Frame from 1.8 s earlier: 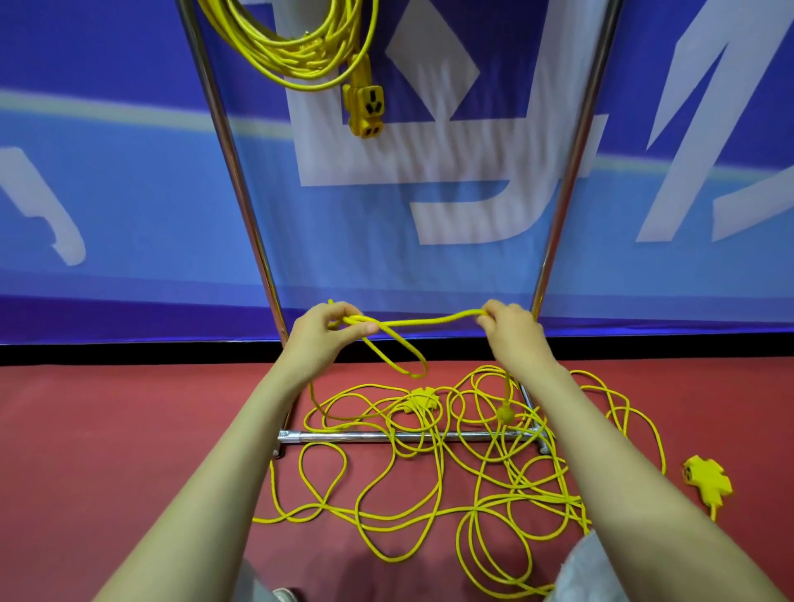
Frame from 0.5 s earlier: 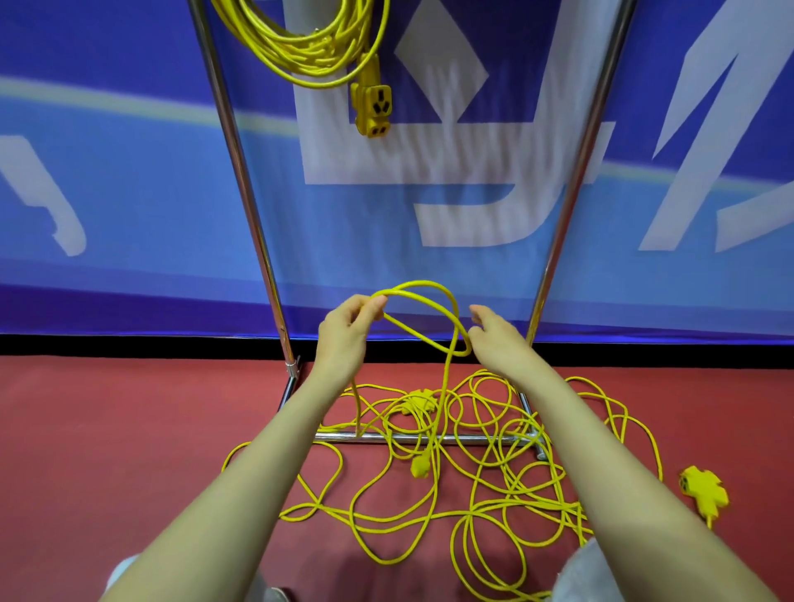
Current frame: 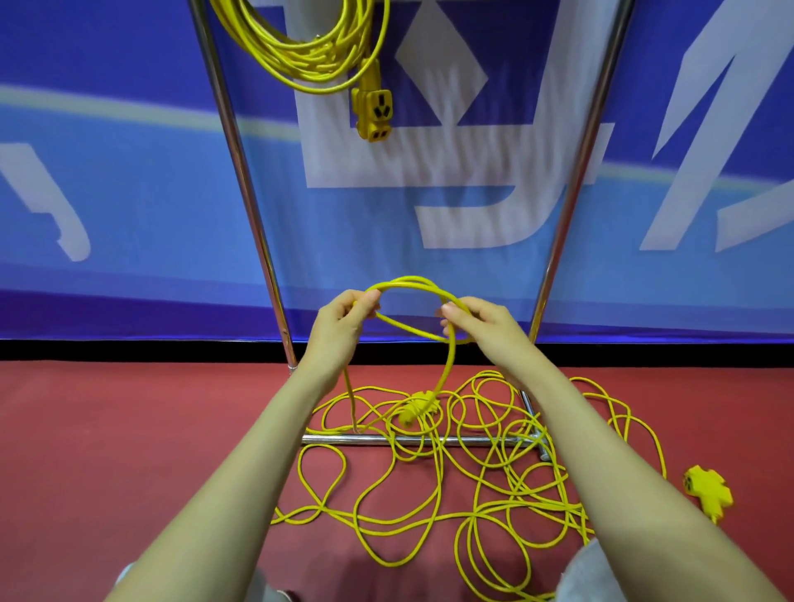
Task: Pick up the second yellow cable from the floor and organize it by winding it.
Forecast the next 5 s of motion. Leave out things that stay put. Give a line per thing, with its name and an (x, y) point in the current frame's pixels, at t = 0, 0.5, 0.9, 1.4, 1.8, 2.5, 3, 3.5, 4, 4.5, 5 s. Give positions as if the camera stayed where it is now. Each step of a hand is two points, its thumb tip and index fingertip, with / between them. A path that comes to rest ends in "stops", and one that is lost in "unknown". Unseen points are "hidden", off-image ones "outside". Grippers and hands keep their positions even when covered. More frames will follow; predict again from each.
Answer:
yellow extension cable: (416, 325) (416, 326) (422, 338) (426, 353) (434, 393) (421, 382) (407, 375) (404, 375) (403, 376) (421, 374) (380, 378)
left hand: (375, 288)/(381, 309) (377, 306)/(363, 334) (382, 325)/(351, 317) (395, 334)/(386, 322) (412, 340)/(420, 354) (395, 312)/(410, 327) (377, 309)/(393, 326) (383, 315)/(398, 339) (385, 307)/(399, 326) (376, 330)/(395, 339) (386, 320)/(405, 322)
right hand: (442, 308)/(437, 317) (451, 347)/(455, 336) (458, 313)/(456, 313) (458, 329)/(453, 325) (437, 337)/(433, 336) (453, 328)/(475, 355) (456, 337)/(448, 342) (452, 328)/(457, 333) (433, 340)/(422, 332) (439, 349)/(430, 342) (404, 393)/(413, 387)

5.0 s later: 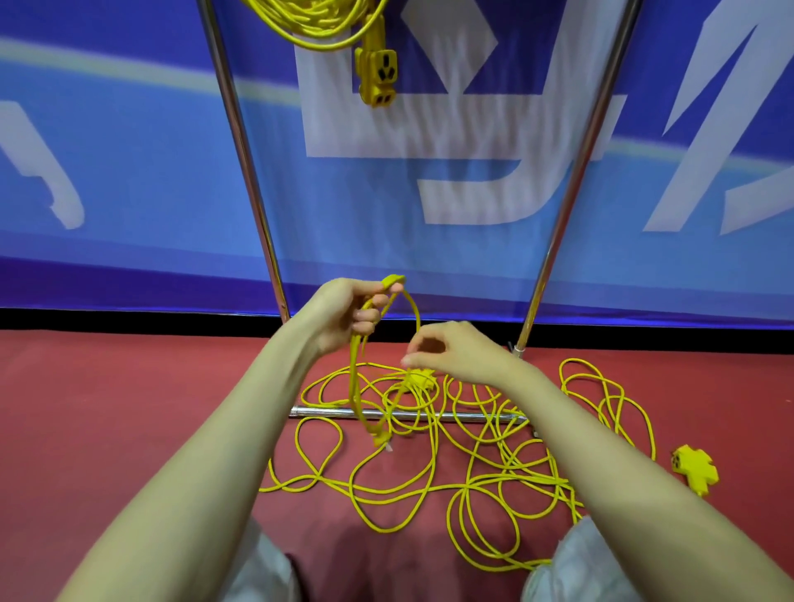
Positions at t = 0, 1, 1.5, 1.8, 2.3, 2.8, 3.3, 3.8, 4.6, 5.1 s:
yellow extension cable: (378, 348) (378, 362) (389, 329) (370, 319) (424, 353) (398, 326) (346, 343) (351, 339) (376, 338) (390, 341)
left hand: (385, 290)/(404, 292) (384, 313)/(392, 328) (364, 267)/(382, 265) (331, 258)/(352, 255) (432, 332)/(435, 336) (396, 282)/(403, 286) (346, 295)/(340, 281) (343, 287)/(341, 268) (380, 289)/(372, 263) (398, 306)/(403, 276)
right hand: (401, 363)/(411, 358) (454, 279)/(446, 280) (461, 333)/(468, 341) (466, 311)/(472, 317) (482, 254)/(481, 264) (413, 353)/(415, 359) (476, 311)/(475, 307) (436, 355)/(412, 359) (386, 333)/(416, 313) (404, 316)/(433, 304)

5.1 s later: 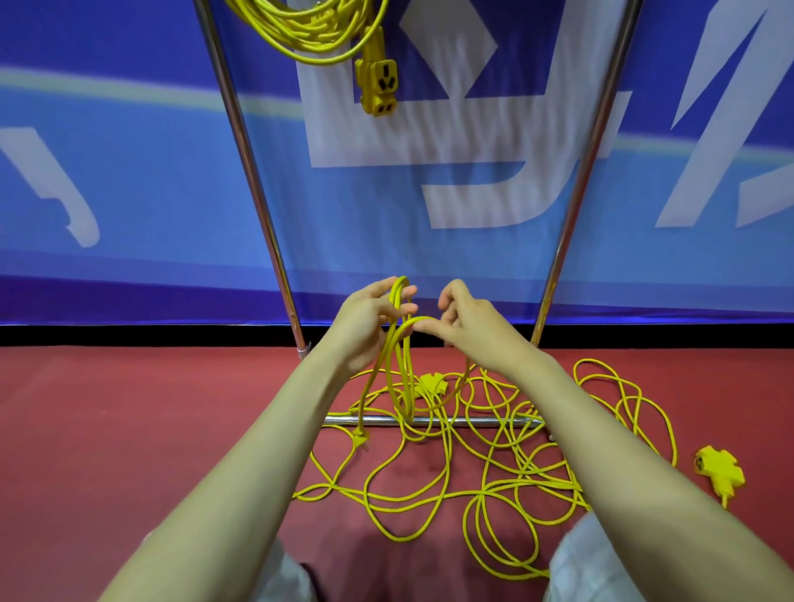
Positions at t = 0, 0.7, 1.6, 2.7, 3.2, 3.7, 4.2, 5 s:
yellow extension cable: (399, 350) (391, 342) (386, 314) (399, 348) (437, 375) (425, 346) (403, 337) (423, 361)
left hand: (406, 314)/(410, 284) (394, 294)/(403, 270) (329, 244)/(353, 237) (358, 283)/(372, 283) (432, 351)/(448, 331) (423, 318)/(435, 310) (393, 295)/(405, 288) (418, 322)/(434, 317)
right hand: (412, 324)/(441, 311) (445, 353)/(448, 355) (455, 353)/(469, 357) (453, 319)/(460, 316) (466, 278)/(469, 267) (455, 314)/(443, 303) (436, 337)/(441, 337) (464, 297)/(448, 290)

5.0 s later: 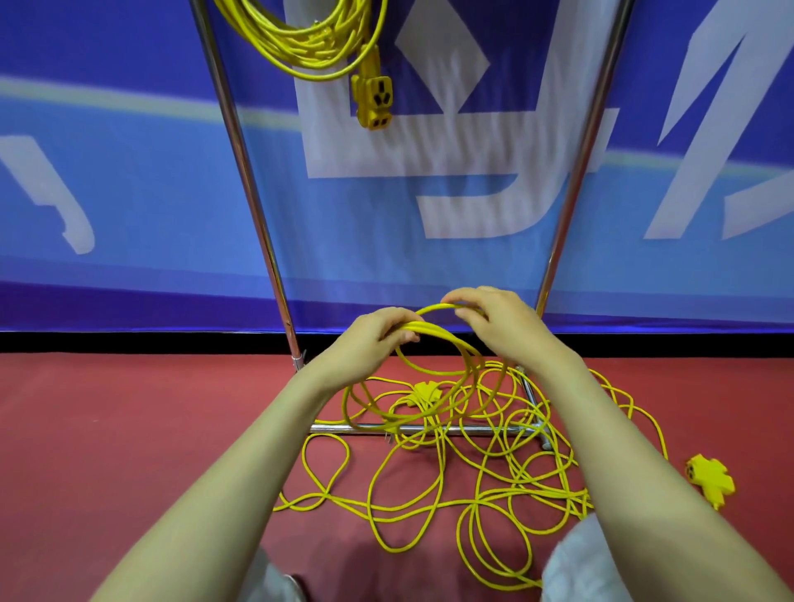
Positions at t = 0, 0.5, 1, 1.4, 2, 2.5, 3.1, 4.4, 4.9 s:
yellow extension cable: (416, 370) (422, 376) (382, 340) (412, 371) (386, 339) (392, 348) (398, 367) (412, 376) (408, 389)
left hand: (411, 331)/(427, 326) (410, 322)/(423, 317) (356, 285)/(369, 282) (399, 320)/(413, 316) (362, 285)/(373, 278) (377, 294)/(388, 288) (391, 318)/(404, 316) (398, 334)/(405, 330) (413, 336)/(429, 342)
right hand: (456, 307)/(441, 300) (449, 310)/(447, 297) (471, 313)/(480, 312) (450, 303)/(456, 304) (457, 320)/(467, 337) (437, 338)/(435, 326) (448, 300)/(429, 290) (435, 326)/(444, 341) (434, 343)/(423, 336)

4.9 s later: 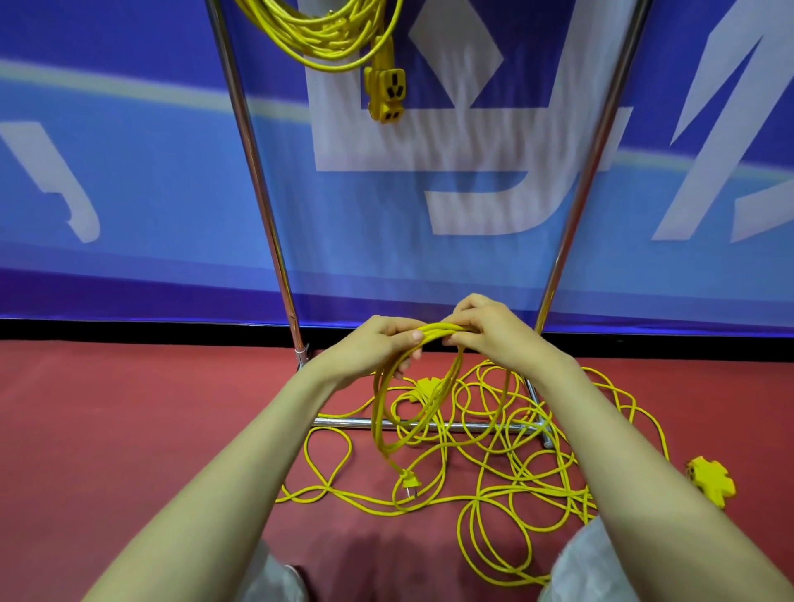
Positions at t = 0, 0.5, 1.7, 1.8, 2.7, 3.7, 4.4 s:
yellow extension cable: (416, 385) (398, 394) (406, 351) (406, 355) (381, 330) (429, 395) (378, 351)
left hand: (422, 331)/(438, 338) (414, 337)/(415, 354) (383, 283)/(401, 288) (387, 288)/(404, 294) (366, 272)/(383, 288) (441, 357)/(445, 345) (362, 287)/(366, 292)
right hand: (443, 339)/(432, 332) (436, 340)/(414, 309) (442, 317)/(448, 296) (445, 315)/(449, 286) (463, 323)/(466, 329) (465, 262)/(458, 280) (438, 334)/(426, 338)

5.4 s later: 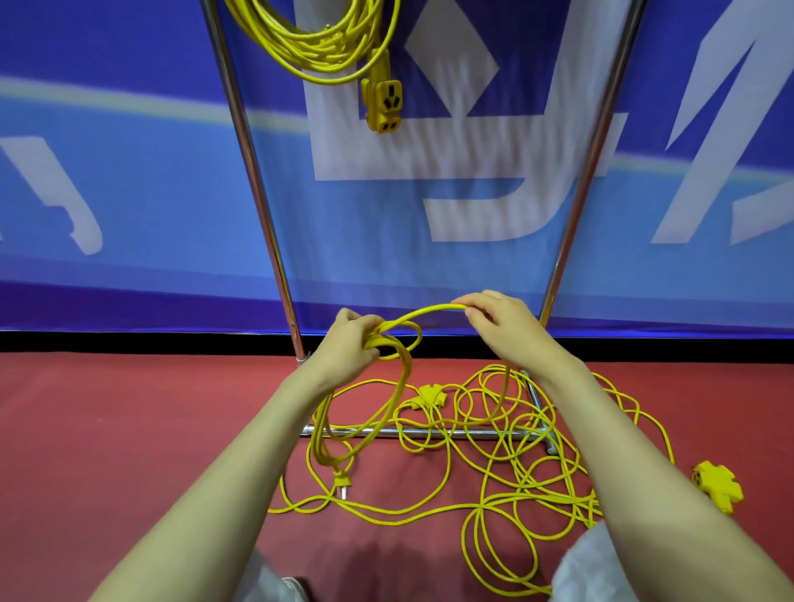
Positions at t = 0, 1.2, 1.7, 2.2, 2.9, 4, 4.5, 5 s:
yellow extension cable: (362, 387) (390, 376) (399, 396) (398, 375) (385, 385) (397, 389) (406, 387) (404, 391)
left hand: (375, 349)/(386, 328) (378, 321)/(381, 320) (408, 347)/(419, 331) (387, 320)/(391, 313) (394, 345)/(394, 333) (402, 330)/(382, 330) (413, 346)/(412, 327) (412, 345)/(416, 338)
right hand: (466, 308)/(449, 303) (457, 328)/(459, 328) (427, 329)/(420, 327) (451, 333)/(455, 328) (445, 313)/(446, 317) (428, 337)/(440, 348) (440, 348)/(439, 342) (434, 325)/(435, 328)

